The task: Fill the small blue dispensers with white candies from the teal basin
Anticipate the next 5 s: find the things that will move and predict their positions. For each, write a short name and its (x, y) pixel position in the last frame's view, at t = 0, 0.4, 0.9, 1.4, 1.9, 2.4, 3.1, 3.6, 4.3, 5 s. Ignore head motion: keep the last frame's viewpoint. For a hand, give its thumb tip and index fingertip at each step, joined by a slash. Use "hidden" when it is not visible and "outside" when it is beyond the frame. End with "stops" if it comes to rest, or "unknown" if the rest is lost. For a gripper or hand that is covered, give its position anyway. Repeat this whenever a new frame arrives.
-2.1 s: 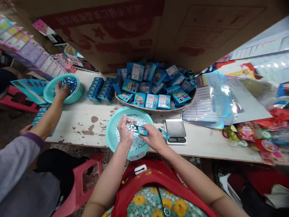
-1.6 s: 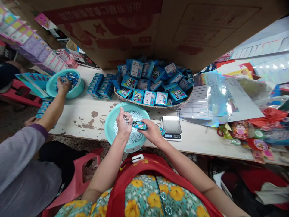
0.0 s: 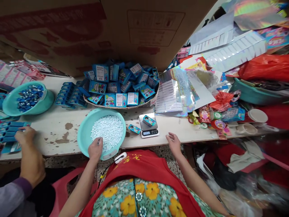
small blue candy dispenser: (149, 121) (149, 121) (88, 128) (75, 129) (67, 130) stops
small blue candy dispenser: (134, 129) (134, 129) (128, 128) (143, 123) (147, 119) (147, 119) (148, 120) (114, 129) (135, 120) (149, 119)
small blue candy dispenser: (97, 87) (97, 87) (97, 87) (97, 87) (97, 87) (97, 87) (97, 87) (97, 87) (97, 87) (103, 102)
left hand: (101, 139)/(102, 139) (101, 139)/(102, 138) (86, 132)/(79, 124) unknown
right hand: (167, 136)/(169, 133) (148, 126)/(153, 118) (119, 131)/(124, 117) (139, 125)/(143, 121) (162, 125)/(166, 121) (166, 127)/(168, 125) (144, 123)/(150, 116) (113, 133)/(115, 126) (132, 123)/(135, 119) (127, 126)/(136, 114)

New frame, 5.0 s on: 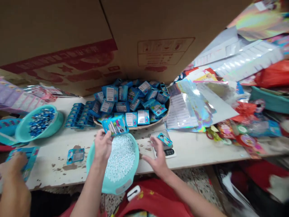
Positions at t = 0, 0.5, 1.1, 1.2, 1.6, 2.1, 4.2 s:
small blue candy dispenser: (164, 140) (164, 140) (165, 138) (163, 137) (149, 150) (130, 155) (87, 137)
small blue candy dispenser: (115, 125) (175, 173) (190, 166) (192, 160) (186, 150) stops
left hand: (111, 131)/(108, 132) (146, 135)/(144, 131) (162, 140)/(165, 134) (161, 140)/(163, 134) (143, 151)/(143, 143) (114, 152)/(117, 149) (132, 143)/(130, 140)
right hand: (145, 154)/(153, 138) (175, 179)/(178, 172) (187, 166)/(193, 164) (189, 160)/(195, 159) (152, 156)/(156, 146) (125, 163)/(128, 153) (182, 154)/(185, 142)

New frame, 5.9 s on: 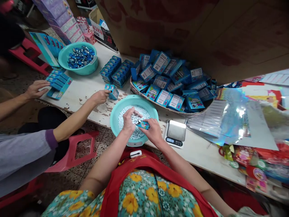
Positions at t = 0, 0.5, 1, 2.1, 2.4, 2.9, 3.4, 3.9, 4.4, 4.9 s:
small blue candy dispenser: (143, 124) (141, 122) (139, 119) (150, 115) (143, 120) (143, 117) (144, 117) (143, 116) (142, 116) (146, 119)
left hand: (135, 108)/(136, 114) (134, 106)/(137, 113) (130, 106)/(136, 112) (134, 127)/(134, 125) (135, 112)/(133, 112) (133, 103)/(131, 107) (133, 101)/(133, 106) (131, 100)/(133, 105) (129, 101)/(135, 110) (134, 103)/(141, 110)
right hand: (140, 127)/(143, 122) (136, 126)/(140, 120) (135, 124)/(139, 118) (146, 119)/(150, 115) (140, 124)/(142, 119) (138, 123)/(142, 117) (138, 122)/(142, 116) (137, 121)/(141, 115) (136, 122)/(140, 116) (142, 124)/(145, 117)

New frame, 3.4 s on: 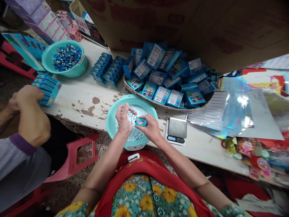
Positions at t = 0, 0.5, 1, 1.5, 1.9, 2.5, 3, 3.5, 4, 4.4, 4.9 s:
small blue candy dispenser: (140, 122) (139, 122) (138, 122) (142, 123) (139, 121) (140, 119) (144, 122) (145, 125) (138, 125) (141, 124) (175, 124)
left hand: (127, 105)/(127, 110) (124, 104)/(128, 109) (121, 107)/(130, 115) (127, 109)/(136, 115) (130, 114)/(139, 118) (139, 120)/(147, 114) (134, 120)/(131, 118) (131, 118)/(131, 120) (125, 111)/(128, 118) (128, 107)/(129, 116) (149, 90)/(148, 84)
right hand: (135, 126)/(139, 119) (133, 126)/(138, 119) (133, 127)/(137, 119) (139, 128)/(142, 119) (136, 126)/(140, 118) (139, 122)/(142, 116) (147, 127)/(150, 119) (146, 130)/(149, 123) (139, 130)/(141, 123) (142, 130)/(145, 122) (182, 127)/(185, 123)

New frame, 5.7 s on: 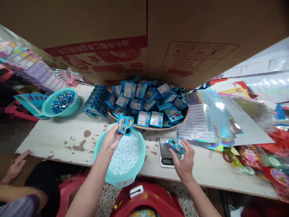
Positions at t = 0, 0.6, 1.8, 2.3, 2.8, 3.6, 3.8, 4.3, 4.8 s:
small blue candy dispenser: (126, 125) (137, 152) (138, 146) (125, 152) (126, 150) (127, 150) (136, 148) (138, 143) (128, 151)
left hand: (119, 123)/(120, 123) (119, 145)/(120, 145) (117, 146)/(120, 148) (103, 143)/(107, 145) (105, 137)/(108, 141) (104, 139)/(109, 146) (114, 142)/(115, 143) (127, 172)/(128, 166) (110, 146)/(110, 148)
right hand: (170, 150)/(180, 141) (134, 160)/(135, 152) (133, 154)/(138, 146) (116, 162)/(121, 154) (117, 158)/(121, 150) (118, 158)/(122, 150) (126, 158)/(131, 148) (131, 149)/(137, 144) (120, 158)/(123, 151)

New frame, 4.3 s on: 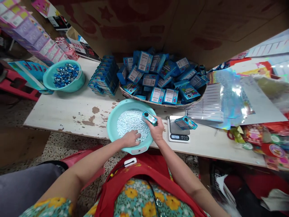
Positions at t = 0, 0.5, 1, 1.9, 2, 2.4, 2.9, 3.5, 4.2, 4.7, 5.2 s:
small blue candy dispenser: (186, 123) (186, 123) (186, 123) (186, 123) (186, 123) (186, 123) (186, 123) (185, 120) (150, 121) (184, 122) (184, 122)
small blue candy dispenser: (150, 119) (139, 126) (137, 124) (139, 123) (138, 124) (142, 127) (163, 138) stops
left hand: (140, 142)/(140, 138) (128, 116)/(127, 118) (122, 108)/(123, 112) (128, 105)/(130, 109) (128, 105)/(131, 109) (134, 106)/(134, 110) (134, 131)/(132, 126) (138, 121)/(137, 118) (136, 113)/(136, 113) (136, 114)/(137, 119) (138, 122)/(139, 123)
right hand: (148, 120)/(152, 116) (136, 129)/(138, 123) (131, 128)/(135, 122) (134, 127)/(137, 120) (135, 127)/(137, 120) (139, 130)/(143, 123) (166, 140)/(170, 137) (183, 122)/(188, 118) (149, 126)/(152, 119) (183, 127)/(188, 124) (199, 136)/(202, 135)

